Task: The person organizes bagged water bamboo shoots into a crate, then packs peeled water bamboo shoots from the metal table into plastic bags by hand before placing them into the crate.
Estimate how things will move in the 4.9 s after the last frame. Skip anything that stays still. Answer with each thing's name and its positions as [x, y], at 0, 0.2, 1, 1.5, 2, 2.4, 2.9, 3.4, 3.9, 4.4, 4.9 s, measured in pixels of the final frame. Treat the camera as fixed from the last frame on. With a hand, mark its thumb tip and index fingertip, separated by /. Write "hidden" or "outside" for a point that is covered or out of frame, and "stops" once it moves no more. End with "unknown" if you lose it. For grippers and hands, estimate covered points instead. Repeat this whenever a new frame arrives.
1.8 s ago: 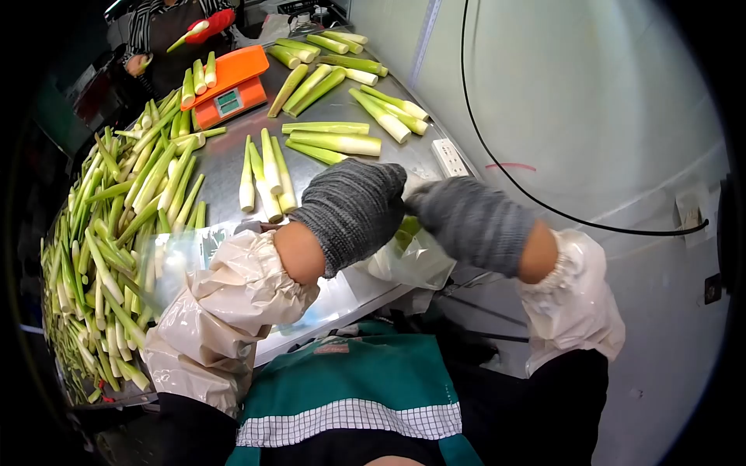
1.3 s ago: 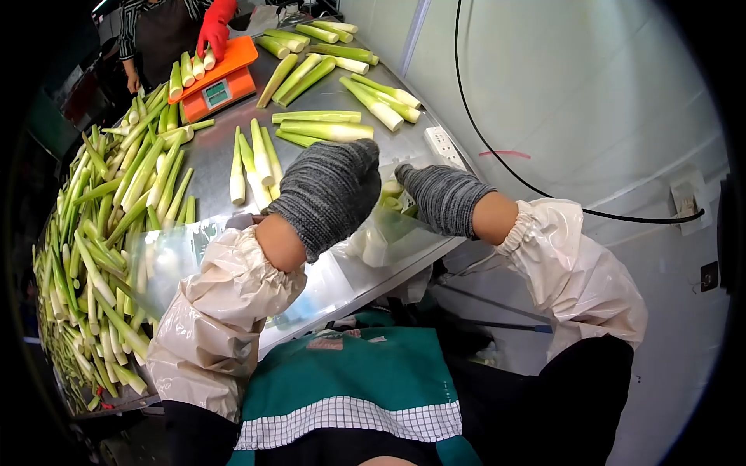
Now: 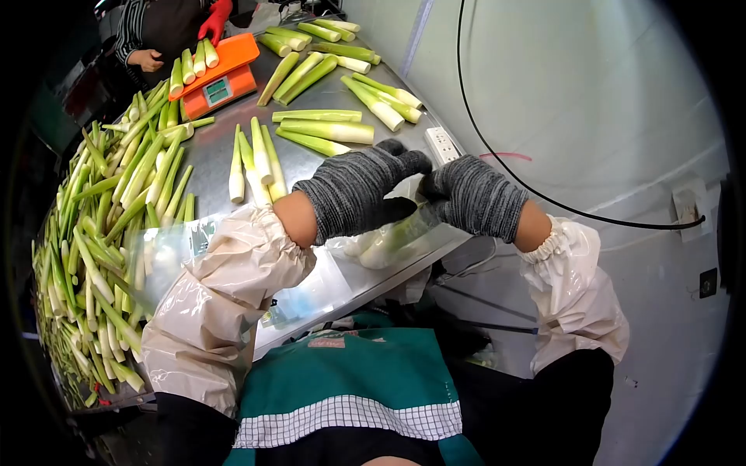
clear bag filled with water bamboo shoots: [390, 235] [406, 231] [406, 222] [431, 189] [436, 210] [488, 318] [496, 449] [430, 433] [426, 387] [438, 383] hidden
left hand: [406, 203]/[422, 171] [407, 211]/[411, 185] [379, 194]/[374, 189] [372, 118]/[365, 114] [359, 136]/[364, 123] [466, 236]/[478, 221] [480, 436]/[498, 441] [424, 430]/[435, 427] [388, 367]/[391, 363] [398, 372]/[397, 365] [407, 369]/[412, 360]
right hand: [436, 209]/[428, 199] [453, 210]/[445, 191] [480, 207]/[484, 186] [563, 189]/[570, 189] [547, 192]/[552, 186] [574, 321]/[577, 317] [470, 465]/[524, 440] [431, 452]/[436, 446] [426, 394]/[426, 394] [435, 385]/[435, 385] [448, 387]/[455, 384]

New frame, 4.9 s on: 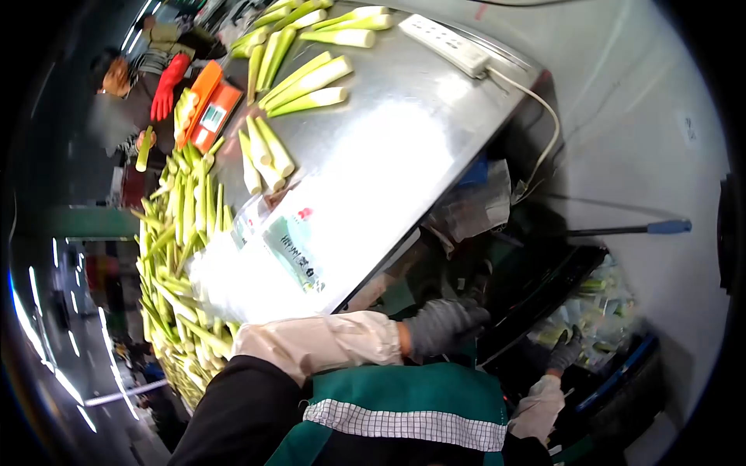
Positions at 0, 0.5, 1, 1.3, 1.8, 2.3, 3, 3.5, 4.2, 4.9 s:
clear plastic bag with printed label: [286, 266] [286, 266] [286, 266] [286, 266] [234, 268] [229, 257] [222, 269] [235, 266] [186, 277] [194, 270]
left hand: [475, 331]/[484, 317] [318, 297]/[283, 261] [318, 288]/[303, 264] [333, 292]/[312, 263] [316, 281]/[279, 261] [311, 253]/[290, 240] [288, 240]/[295, 245] [302, 241]/[297, 239] [246, 289]/[244, 283] [249, 266]/[250, 263]
right hand: [566, 330]/[575, 325] [458, 313]/[459, 305] [340, 268]/[340, 251] [339, 256]/[336, 205] [333, 241]/[335, 227] [317, 236]/[302, 225] [304, 214]/[306, 210] [314, 254]/[304, 239] [244, 126]/[258, 129] [248, 149]/[257, 123]

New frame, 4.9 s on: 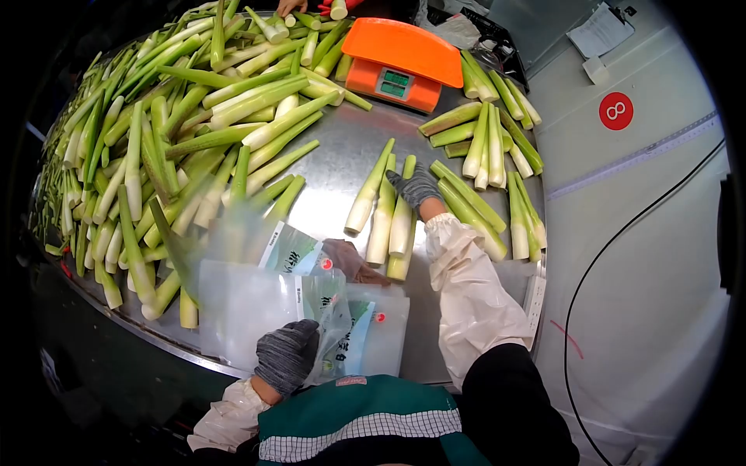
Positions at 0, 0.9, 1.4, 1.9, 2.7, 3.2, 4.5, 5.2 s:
clear plastic bag with printed label: [270, 309] [257, 307] [256, 296] [250, 301] [396, 397] [447, 389] [420, 361] [444, 352]
bunch of peeled water bamboo shoots: [388, 212] [391, 197] [370, 190] [380, 197] [541, 302] [566, 431] [494, 383] [472, 352]
left hand: [314, 336]/[312, 328] [307, 336]/[308, 327] [310, 328]/[310, 321] [305, 325]/[303, 321] [404, 404]/[399, 397] [460, 377]/[455, 369] [441, 358]/[441, 346] [462, 362]/[446, 358]
right hand: [388, 180]/[414, 167] [396, 166]/[418, 148] [357, 156]/[393, 124] [371, 155]/[389, 148] [595, 266]/[599, 246] [646, 401]/[650, 384] [528, 374]/[547, 355] [497, 350]/[508, 337]

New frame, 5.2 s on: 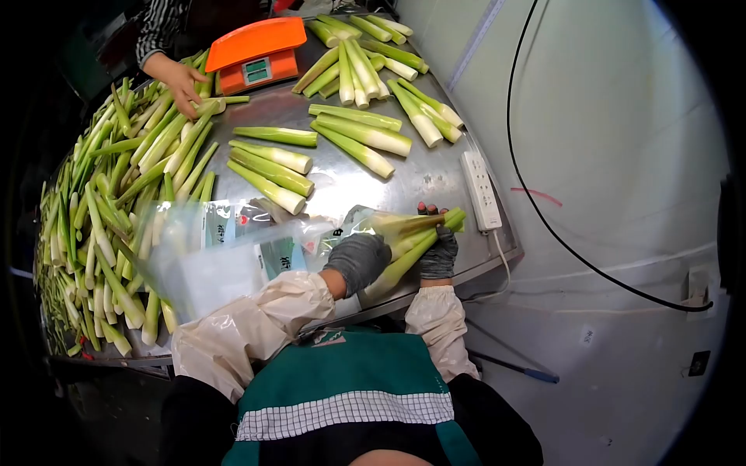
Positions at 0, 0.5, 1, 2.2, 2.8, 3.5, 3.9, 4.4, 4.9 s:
clear plastic bag with printed label: [350, 239] [353, 234] [351, 223] [327, 227] [327, 221] [346, 225] [348, 220] [378, 216] [341, 214]
bunch of peeled water bamboo shoots: [404, 239] [402, 249] [469, 241] [419, 229] [409, 225] [413, 212] [424, 194] [426, 182] [372, 195]
left hand: [389, 248]/[375, 254] [387, 229]/[376, 233] [375, 224]/[364, 225] [354, 215]/[350, 215] [339, 218]/[341, 204] [345, 208]/[337, 215] [320, 205]/[331, 186] [353, 159]/[351, 180] [325, 164]/[317, 182]
right hand: [435, 227]/[442, 211] [423, 238]/[423, 235] [545, 263]/[540, 255] [474, 252]/[467, 238] [464, 267]/[459, 255] [443, 207]/[435, 197] [415, 213]/[412, 172] [416, 184]/[418, 157] [365, 219]/[353, 166]

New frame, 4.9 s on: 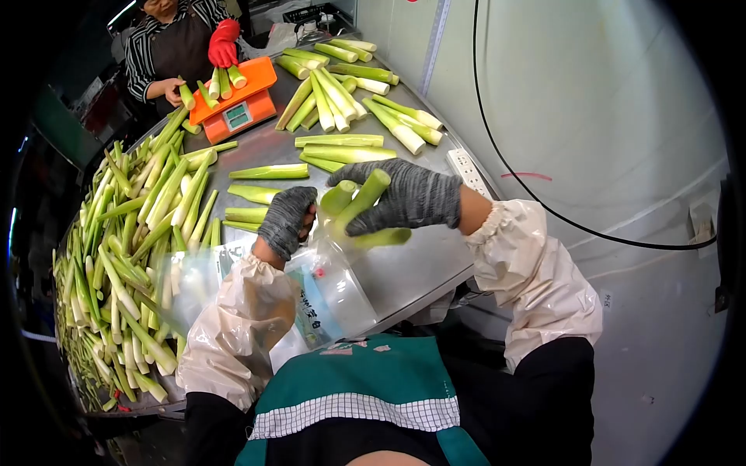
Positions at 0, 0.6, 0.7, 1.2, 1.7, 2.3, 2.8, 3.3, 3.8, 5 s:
clear plastic bag with printed label: [338, 233] [335, 221] [337, 223] [337, 212] [345, 157] [353, 165] [354, 168] [351, 166] [375, 175] [525, 362]
bunch of peeled water bamboo shoots: [356, 210] [348, 202] [349, 203] [344, 181] [332, 135] [351, 165] [350, 168] [343, 170] [368, 178] [526, 364]
left hand: [314, 191]/[310, 209] [299, 177]/[299, 190] [302, 177]/[301, 191] [297, 166]/[295, 177] [286, 103]/[276, 121] [310, 108]/[300, 123] [333, 112]/[323, 132] [309, 123]/[304, 137] [349, 169]/[348, 145] [490, 297]/[555, 281]
right hand: [353, 231]/[335, 188] [400, 202]/[386, 202] [379, 195]/[370, 199] [373, 195]/[374, 189] [415, 106]/[414, 111] [417, 110]/[415, 114] [363, 108]/[381, 108] [389, 163]/[386, 121] [426, 147]/[420, 143] [575, 351]/[598, 338]

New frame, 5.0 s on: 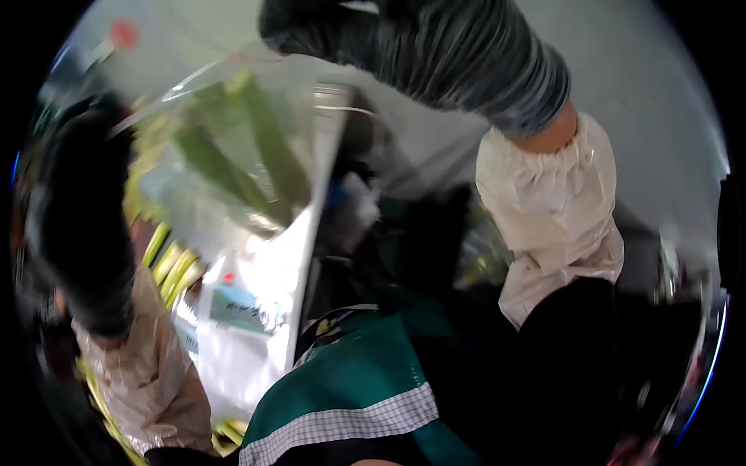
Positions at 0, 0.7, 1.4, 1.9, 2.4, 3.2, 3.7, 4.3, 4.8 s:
clear plastic bag with printed label: [227, 157] [519, 266] [498, 257] [496, 251] hidden hidden hidden hidden hidden
bunch of peeled water bamboo shoots: [239, 157] [517, 265] [496, 257] [494, 252] hidden hidden hidden hidden hidden
clear plastic bag with printed label: [239, 326] [239, 326] [239, 326] [239, 326] [239, 326] [221, 328] [212, 320] [218, 323] [218, 328]
left hand: [115, 165]/[94, 114] [516, 289]/[533, 281] [382, 266]/[381, 256] [399, 248]/[397, 236] [241, 286]/[235, 278] [245, 299]/[230, 295] [225, 280]/[214, 287] [232, 298]/[228, 297] [231, 301]/[229, 303]
right hand: [315, 85]/[287, 46] [534, 287]/[532, 274] [511, 263]/[511, 260] [504, 243]/[507, 240] [320, 255]/[316, 250] [243, 276]/[237, 270] [226, 276]/[203, 262] [182, 196]/[184, 198] [172, 247]/[154, 228]

